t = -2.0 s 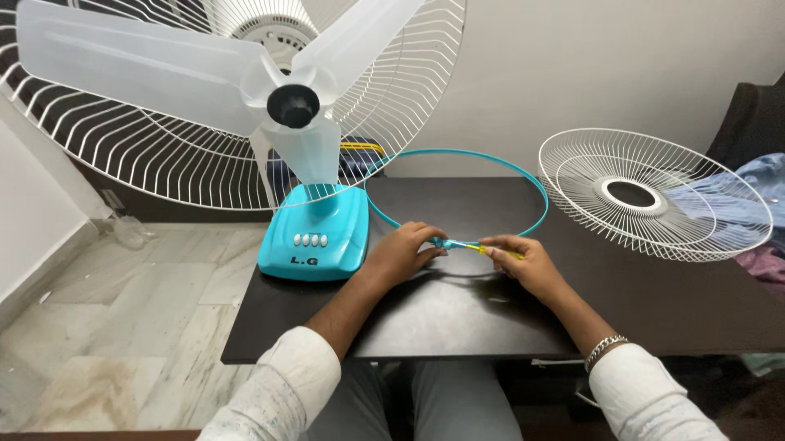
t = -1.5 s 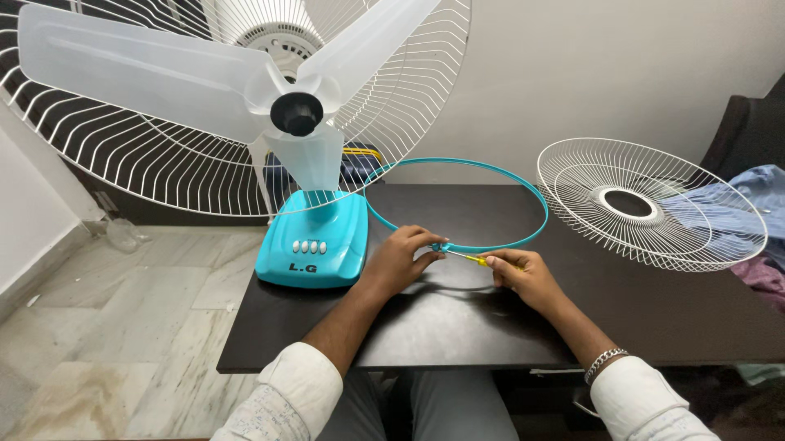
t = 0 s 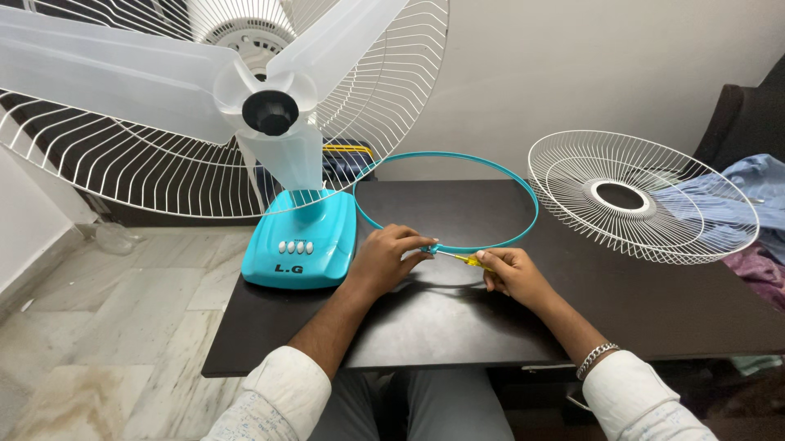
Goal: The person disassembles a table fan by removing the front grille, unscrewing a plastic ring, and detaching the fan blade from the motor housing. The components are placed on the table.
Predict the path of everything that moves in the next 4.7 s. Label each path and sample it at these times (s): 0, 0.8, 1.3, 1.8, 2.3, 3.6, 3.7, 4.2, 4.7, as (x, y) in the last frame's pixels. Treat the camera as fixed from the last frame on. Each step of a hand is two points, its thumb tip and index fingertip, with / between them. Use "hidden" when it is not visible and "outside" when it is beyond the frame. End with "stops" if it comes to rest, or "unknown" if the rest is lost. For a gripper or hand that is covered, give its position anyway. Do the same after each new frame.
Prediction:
right hand: (481, 253)/(470, 265) (476, 261)/(467, 255) (473, 259)/(472, 261) (472, 265)/(469, 257) (476, 260)/(476, 252) (468, 270)/(469, 261) stops

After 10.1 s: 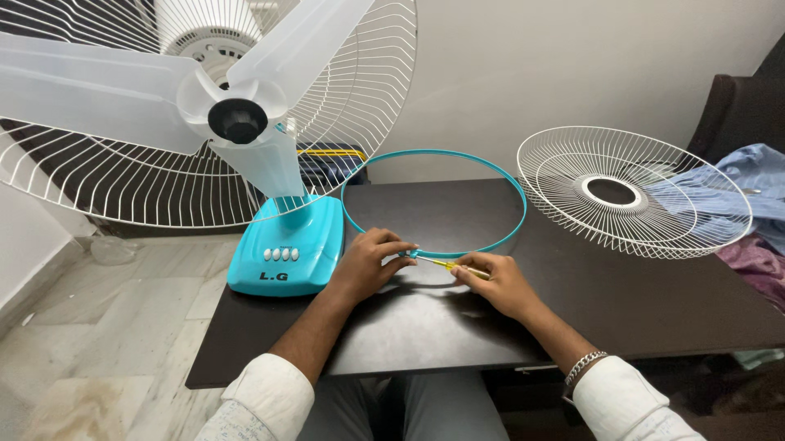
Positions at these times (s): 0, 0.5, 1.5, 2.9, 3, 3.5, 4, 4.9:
yellow-handled screwdriver: (454, 266) (454, 266) (465, 280) (461, 277) (461, 276) (464, 276) (468, 274) (461, 286)
left hand: (414, 264)/(415, 248) (415, 267)/(416, 252) (425, 286)/(427, 270) (423, 278)/(423, 263) (424, 278)/(422, 263) (424, 280)/(422, 265) (422, 279)/(421, 261) (421, 273)/(419, 257)
right hand: (457, 271)/(454, 269) (456, 270)/(453, 261) (469, 286)/(468, 276) (467, 273)/(467, 277) (467, 276)/(468, 275) (478, 268)/(476, 270) (474, 283)/(484, 270) (461, 295)/(469, 284)

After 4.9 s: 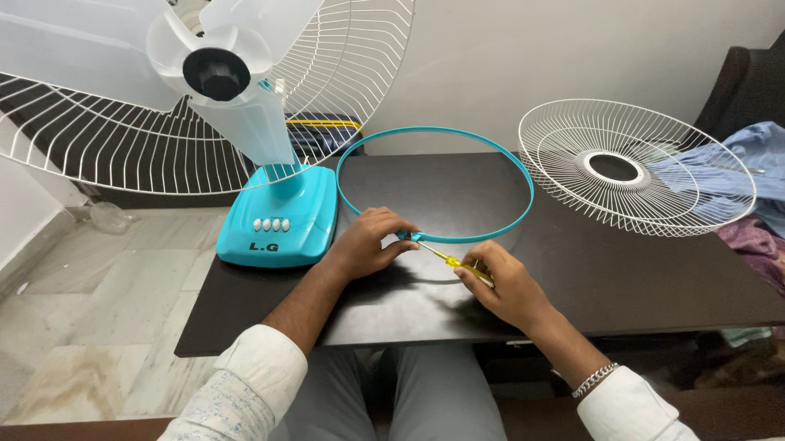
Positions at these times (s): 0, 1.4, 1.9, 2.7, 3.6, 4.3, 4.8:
yellow-handled screwdriver: (456, 263) (464, 256) (464, 255) (463, 259) (466, 251) (462, 256) (461, 259)
right hand: (457, 272)/(465, 261) (470, 253)/(466, 264) (464, 263)/(465, 253) (462, 266)/(460, 252) (465, 260)/(468, 245) (462, 267)/(464, 254) (458, 268)/(463, 255)

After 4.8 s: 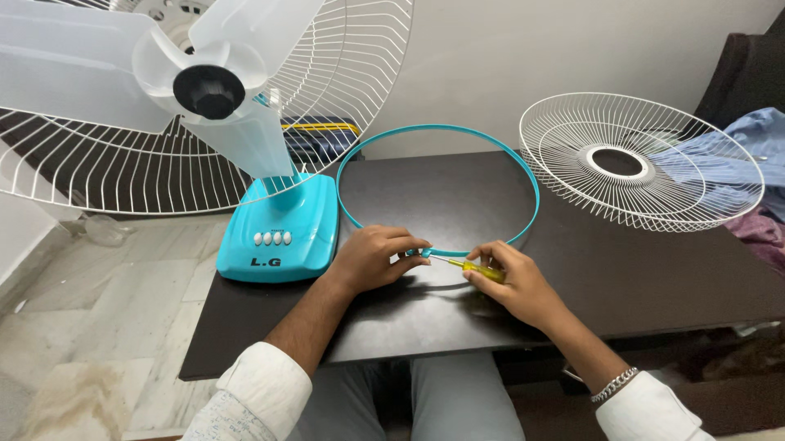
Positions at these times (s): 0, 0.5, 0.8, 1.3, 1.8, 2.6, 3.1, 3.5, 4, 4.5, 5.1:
right hand: (467, 275)/(472, 261) (469, 271)/(470, 258) (482, 266)/(474, 251) (478, 265)/(470, 267) (480, 262)/(475, 268) (480, 265)/(474, 270) (473, 276)/(474, 261) (474, 274)/(473, 266) (478, 264)/(472, 274) (475, 261)/(469, 269) (469, 269)/(473, 259)

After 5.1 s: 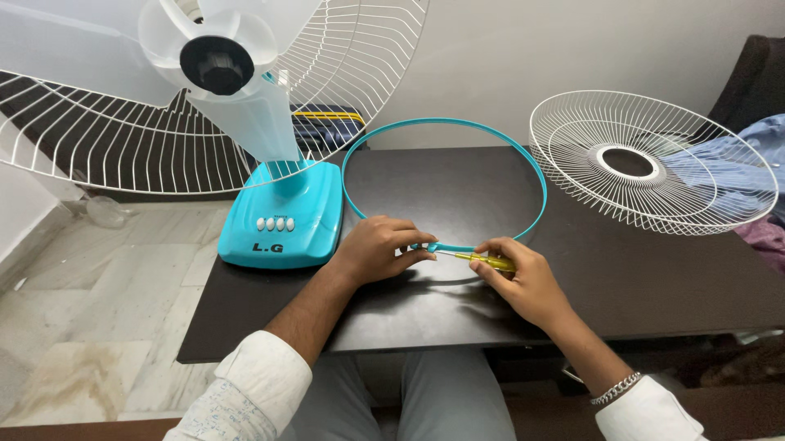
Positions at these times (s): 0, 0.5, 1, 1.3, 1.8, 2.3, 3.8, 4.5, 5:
right hand: (475, 265)/(479, 255) (478, 268)/(476, 254) (479, 270)/(471, 258) (480, 265)/(478, 250) (480, 262)/(475, 256) (475, 269)/(480, 253) (489, 256)/(478, 250) (473, 271)/(480, 263) (478, 267)/(476, 253)

